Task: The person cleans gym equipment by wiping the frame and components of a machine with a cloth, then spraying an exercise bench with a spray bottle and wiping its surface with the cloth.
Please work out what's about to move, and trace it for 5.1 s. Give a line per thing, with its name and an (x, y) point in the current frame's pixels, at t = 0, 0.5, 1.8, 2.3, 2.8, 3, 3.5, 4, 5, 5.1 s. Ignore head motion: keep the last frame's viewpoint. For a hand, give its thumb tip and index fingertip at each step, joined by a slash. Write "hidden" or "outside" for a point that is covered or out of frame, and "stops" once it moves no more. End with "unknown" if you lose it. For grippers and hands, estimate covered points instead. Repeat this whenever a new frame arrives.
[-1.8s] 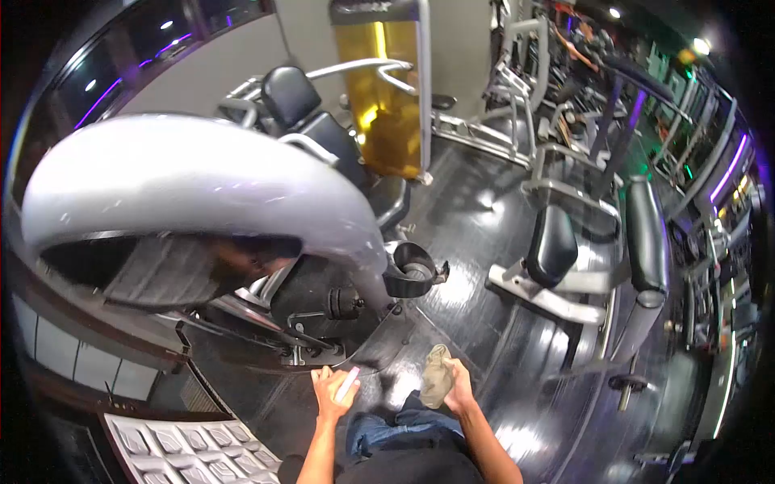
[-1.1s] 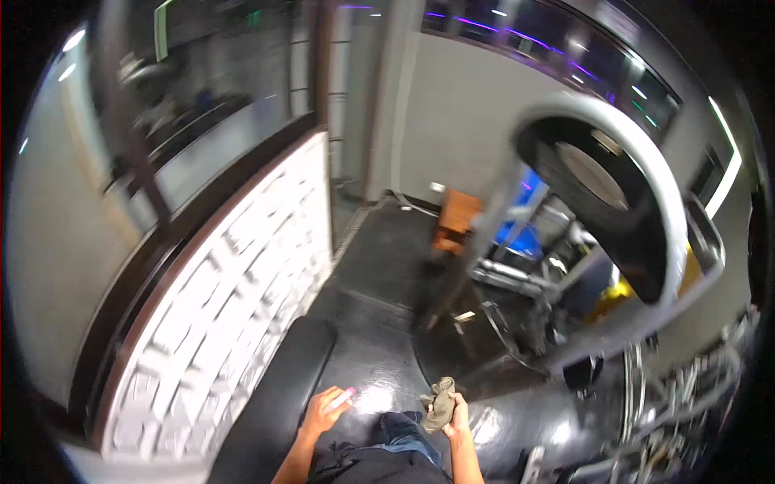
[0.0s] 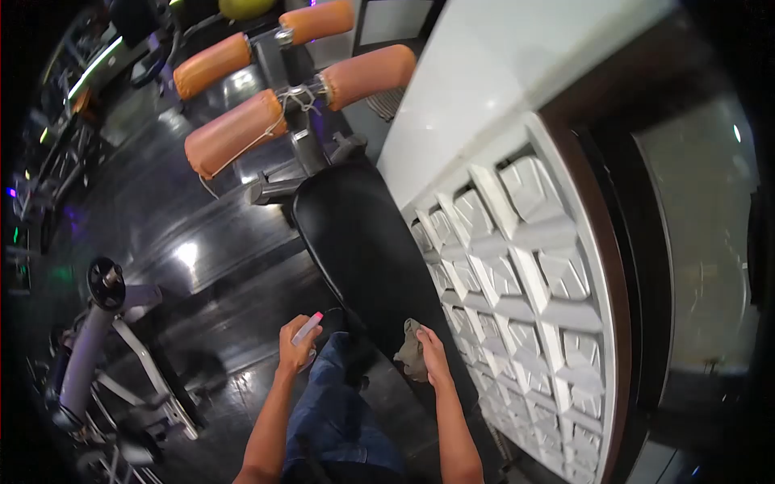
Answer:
clear spray bottle with pink nozzle: (306, 333) (334, 226) (345, 249) stops
olive-green cloth: (411, 351) (384, 234) (383, 226) (380, 216) (361, 172) (370, 183) (351, 160) (327, 164) (338, 182) (349, 171)
left hand: (319, 325)/(317, 328) (342, 217)/(339, 226) (322, 216)/(338, 225) (323, 220)/(337, 226) (323, 221)/(338, 228) stops
right hand: (418, 327)/(414, 323) (386, 216)/(379, 223) (391, 207)/(378, 210) (383, 197)/(377, 199) (362, 175)/(367, 161) (369, 186)/(375, 173) (353, 157)/(356, 153) (328, 162)/(330, 158) (341, 185)/(333, 172) (349, 177)/(343, 164)

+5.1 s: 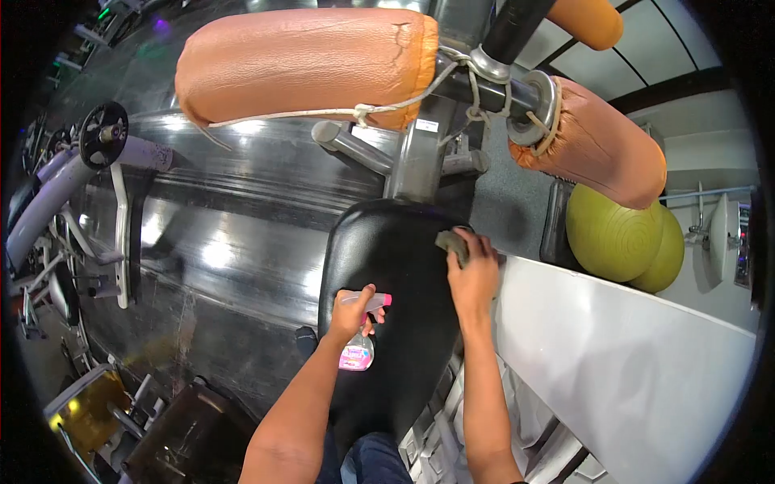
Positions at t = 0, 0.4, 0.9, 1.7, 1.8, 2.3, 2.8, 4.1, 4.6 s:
clear spray bottle with pink nozzle: (358, 338) (358, 339) (356, 339) (353, 340) (355, 341) (352, 348) (309, 332) (356, 361) (356, 362)
olive-green cloth: (453, 244) (372, 223) (396, 198) (353, 207) (364, 214) (341, 252) (350, 286) (388, 285) (418, 294)
left hand: (372, 282)/(382, 302) (373, 282)/(381, 304) (374, 283)/(382, 306) (378, 287)/(383, 308) (379, 291)/(382, 310) (370, 296)/(375, 307) (323, 315)/(321, 324) (377, 312)/(381, 325) (378, 313)/(380, 328)
right hand: (446, 251)/(453, 228) (377, 224)/(378, 205) (394, 197)/(405, 189) (352, 206)/(363, 196) (333, 222)/(341, 212) (346, 257)/(338, 243) (354, 290)/(349, 271) (388, 285)/(388, 270) (418, 299)/(425, 282)

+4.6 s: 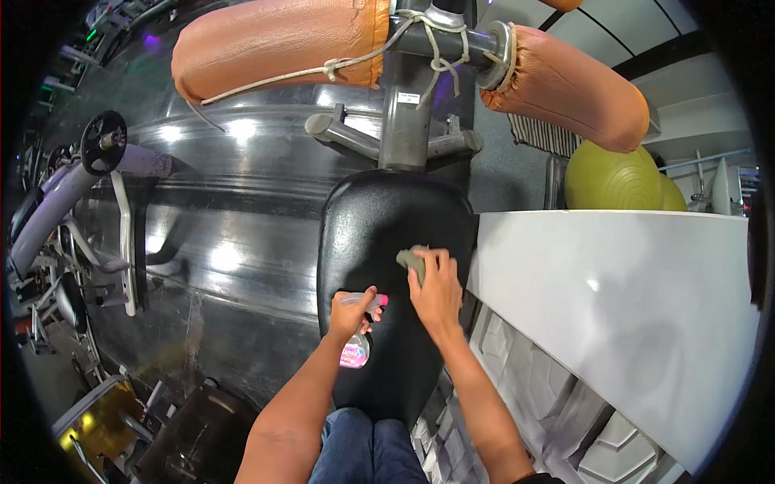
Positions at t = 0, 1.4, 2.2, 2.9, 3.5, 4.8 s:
clear spray bottle with pink nozzle: (356, 338) (356, 336) (355, 338) (352, 341) (353, 364) (351, 368)
olive-green cloth: (413, 260) (448, 280) (407, 300) (384, 292) (406, 293) (330, 300)
left hand: (375, 285)/(379, 302) (376, 285)/(380, 305) (375, 287)/(381, 302) (373, 287)/(377, 305) (351, 312)/(364, 324) (353, 319)/(366, 331)
right hand: (414, 266)/(420, 248) (454, 272)/(474, 257) (413, 308)/(416, 282) (392, 304)/(388, 277) (413, 301)/(409, 280) (344, 303)/(329, 290)

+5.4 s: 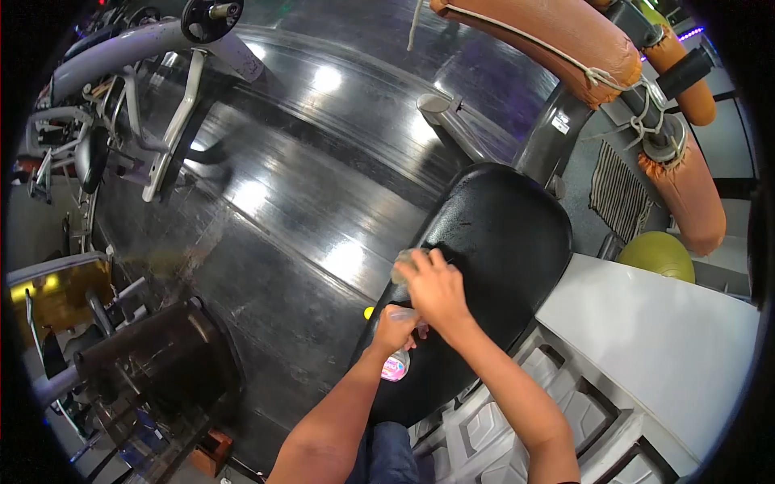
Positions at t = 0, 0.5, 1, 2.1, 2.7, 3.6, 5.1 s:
clear spray bottle with pink nozzle: (396, 355) (395, 354) (393, 354) (385, 372) stops
olive-green cloth: (404, 266) (425, 224) (448, 241) (442, 259) (479, 277) (468, 306) (490, 327)
left hand: (425, 306)/(423, 325) (426, 303)/(425, 325) (427, 305)/(426, 324) (414, 335)/(413, 345) (417, 327)/(415, 339) (413, 326)/(408, 340) (411, 324)/(405, 338)
right hand: (416, 278)/(404, 261) (426, 230)/(419, 222) (405, 240)/(407, 238) (441, 278)/(438, 258) (475, 293)/(476, 274) (461, 317)/(467, 299) (484, 333)/(496, 319)

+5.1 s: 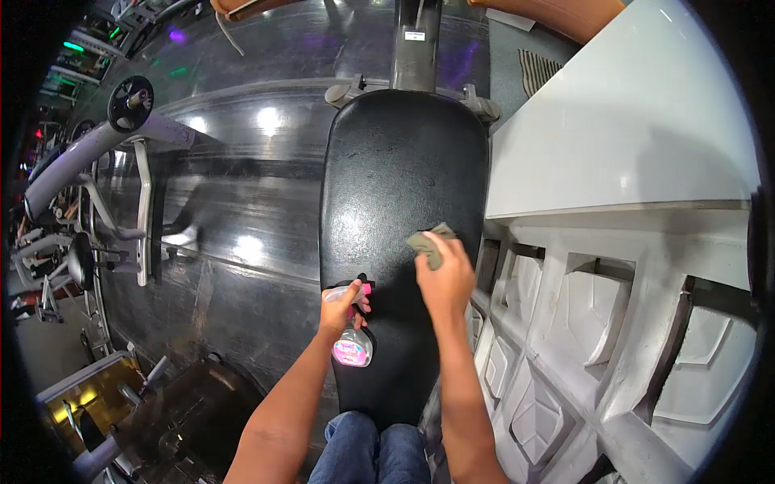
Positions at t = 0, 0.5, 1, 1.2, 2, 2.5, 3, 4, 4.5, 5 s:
clear spray bottle with pink nozzle: (352, 333) (353, 334) (354, 335) (354, 334) (355, 334) (354, 335) (350, 336) (360, 376) (356, 379) (354, 380)
olive-green cloth: (430, 243) (456, 284) (466, 292) (459, 319) (456, 340) (416, 311) (421, 295) (362, 305) (360, 282) (356, 256)
left hand: (357, 277)/(363, 296) (356, 276)/(362, 291) (355, 273)/(362, 294) (354, 273)/(361, 293) (355, 274)/(362, 293) (357, 276)/(363, 295) (357, 277)/(364, 294) (345, 326)/(364, 338) (351, 329)/(367, 344) (352, 331)/(367, 344)
right hand: (426, 252)/(432, 232) (450, 290)/(456, 272) (465, 286)/(477, 273) (465, 308)/(474, 298) (460, 326)/(468, 319) (413, 322)/(418, 301) (420, 301)/(426, 285) (365, 314)/(361, 296) (359, 290)/(358, 272) (355, 268)/(352, 248)

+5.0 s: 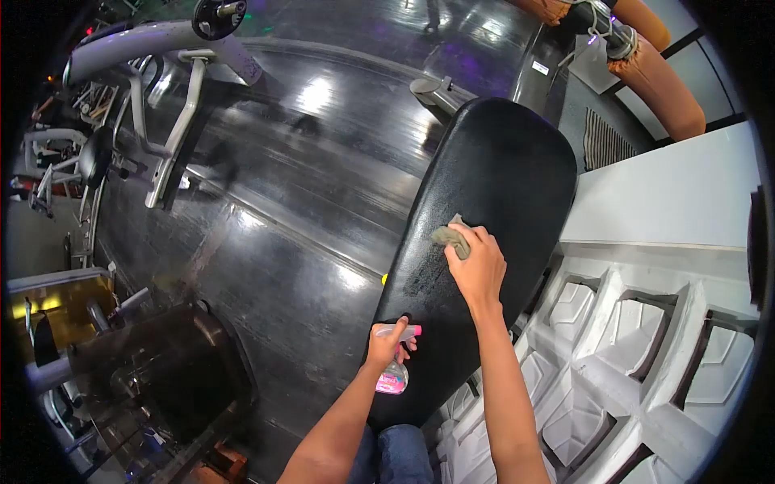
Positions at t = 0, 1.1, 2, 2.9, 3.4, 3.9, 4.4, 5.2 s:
clear spray bottle with pink nozzle: (391, 367) (391, 367) (389, 372) (381, 389) stops
olive-green cloth: (452, 237) (419, 275) (400, 285) (427, 295) (462, 316) (441, 343) (427, 335) (474, 354)
left hand: (406, 314)/(414, 332) (406, 317)/(414, 334) (415, 331)/(415, 342) (407, 350)/(406, 363) (406, 348)/(406, 360) (403, 345)/(401, 359) stops
right hand: (446, 249)/(451, 229) (386, 280)/(384, 274) (412, 292)/(401, 279) (420, 308)/(426, 289) (456, 322)/(464, 305) (439, 347)/(443, 332) (426, 342)/(432, 326) (469, 356)/(481, 345)

